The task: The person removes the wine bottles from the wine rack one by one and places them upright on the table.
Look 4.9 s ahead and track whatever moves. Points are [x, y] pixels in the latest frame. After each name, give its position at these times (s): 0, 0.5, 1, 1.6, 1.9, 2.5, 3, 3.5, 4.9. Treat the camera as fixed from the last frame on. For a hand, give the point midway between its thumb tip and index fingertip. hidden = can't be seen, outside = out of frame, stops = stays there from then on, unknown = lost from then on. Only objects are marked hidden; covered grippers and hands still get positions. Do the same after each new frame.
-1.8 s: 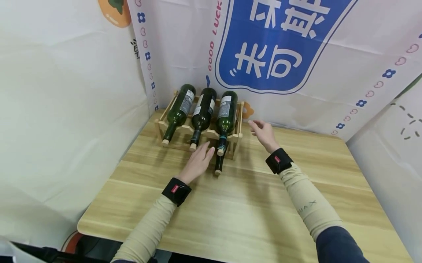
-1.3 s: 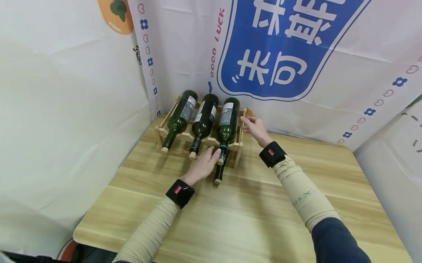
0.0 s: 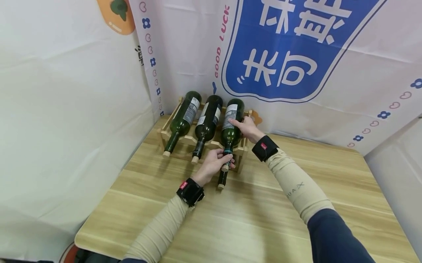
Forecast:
green wine bottle with teal neck band: [232, 127] [237, 124] [244, 124] [254, 127] [259, 129] [269, 133] [274, 135] [278, 136] [289, 140]
left hand: [226, 154] [233, 155] [241, 156] [252, 161] [257, 162] [267, 166] [271, 169] [276, 170] [287, 175]
right hand: [226, 120] [233, 115] [240, 114] [252, 117] [256, 118] [266, 122] [270, 124] [275, 126] [286, 128]

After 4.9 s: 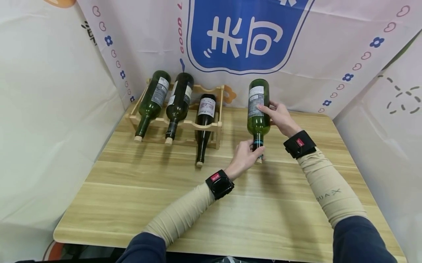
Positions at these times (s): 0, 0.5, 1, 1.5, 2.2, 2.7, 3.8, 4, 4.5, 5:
green wine bottle with teal neck band: [258, 113] [261, 114] [264, 116] [267, 116] [270, 118] [272, 118] [277, 120] [278, 121] [278, 122] [282, 123]
left hand: [258, 148] [260, 149] [263, 151] [266, 151] [269, 153] [271, 153] [275, 154] [276, 155] [277, 156] [281, 157]
right hand: [256, 102] [259, 103] [262, 105] [264, 105] [267, 107] [270, 107] [274, 109] [274, 110] [277, 111] [279, 112]

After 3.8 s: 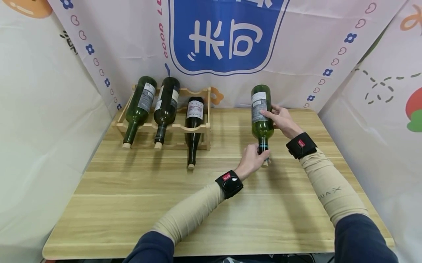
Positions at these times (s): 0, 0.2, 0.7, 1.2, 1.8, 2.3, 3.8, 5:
green wine bottle with teal neck band: [262, 118] [263, 119] [264, 119] [268, 120] [269, 121] [270, 120] [286, 112] [293, 106]
left hand: [263, 151] [264, 152] [265, 152] [268, 153] [270, 154] [271, 148] [272, 112] [278, 114]
right hand: [259, 107] [260, 108] [262, 109] [264, 109] [266, 111] [274, 112] [280, 116] [297, 91]

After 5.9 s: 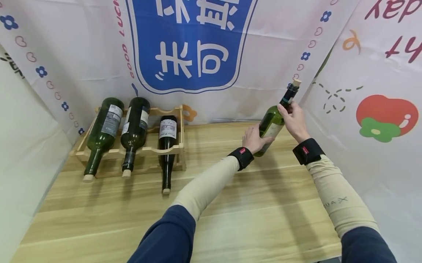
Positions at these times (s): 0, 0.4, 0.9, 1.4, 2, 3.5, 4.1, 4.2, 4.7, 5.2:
green wine bottle with teal neck band: [272, 123] [274, 127] [273, 128] [272, 130] [271, 130] [267, 133] stops
left hand: [262, 130] [264, 136] [262, 138] [261, 139] [260, 138] [214, 152] [200, 148] [198, 147] [182, 142] [143, 140]
right hand: [275, 106] [272, 109] [270, 113] [269, 115] [271, 116] [229, 149] [211, 145] [208, 144] [200, 143] [197, 145]

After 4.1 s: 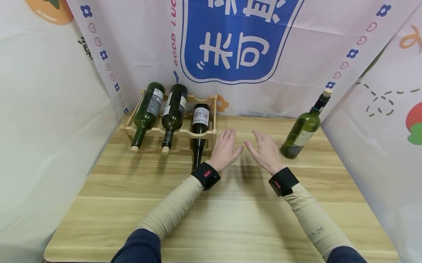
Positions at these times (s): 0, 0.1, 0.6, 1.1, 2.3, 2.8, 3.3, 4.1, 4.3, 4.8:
dark wine bottle with black neck foil: [173, 113] [173, 113] [173, 113] [173, 113] [174, 113] [173, 112] [173, 112] [181, 107] [184, 107] [197, 108]
left hand: [233, 137] [231, 136] [217, 130] [183, 124] [163, 134] [167, 134] [166, 135] [175, 132] [179, 132] [191, 133]
right hand: [244, 136] [241, 134] [234, 133] [231, 134] [223, 142] [217, 124] [193, 112] [177, 108] [181, 108] [194, 109]

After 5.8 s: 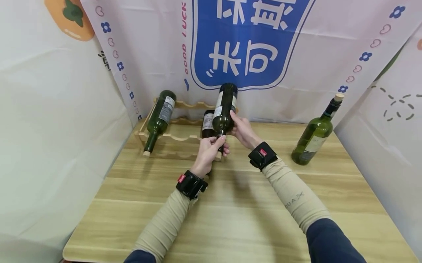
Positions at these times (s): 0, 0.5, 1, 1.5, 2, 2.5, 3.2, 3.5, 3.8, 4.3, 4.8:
dark wine bottle with black neck foil: [224, 114] [232, 115] [239, 117] [246, 118] [250, 120] [256, 120] [262, 121] [264, 121] [267, 123] [271, 124] [275, 126]
left hand: [221, 139] [229, 140] [235, 142] [243, 144] [247, 146] [251, 146] [257, 148] [260, 148] [263, 149] [267, 151] [269, 150]
right hand: [222, 115] [229, 116] [237, 118] [244, 119] [249, 121] [253, 121] [260, 122] [262, 122] [265, 123] [269, 124] [273, 126]

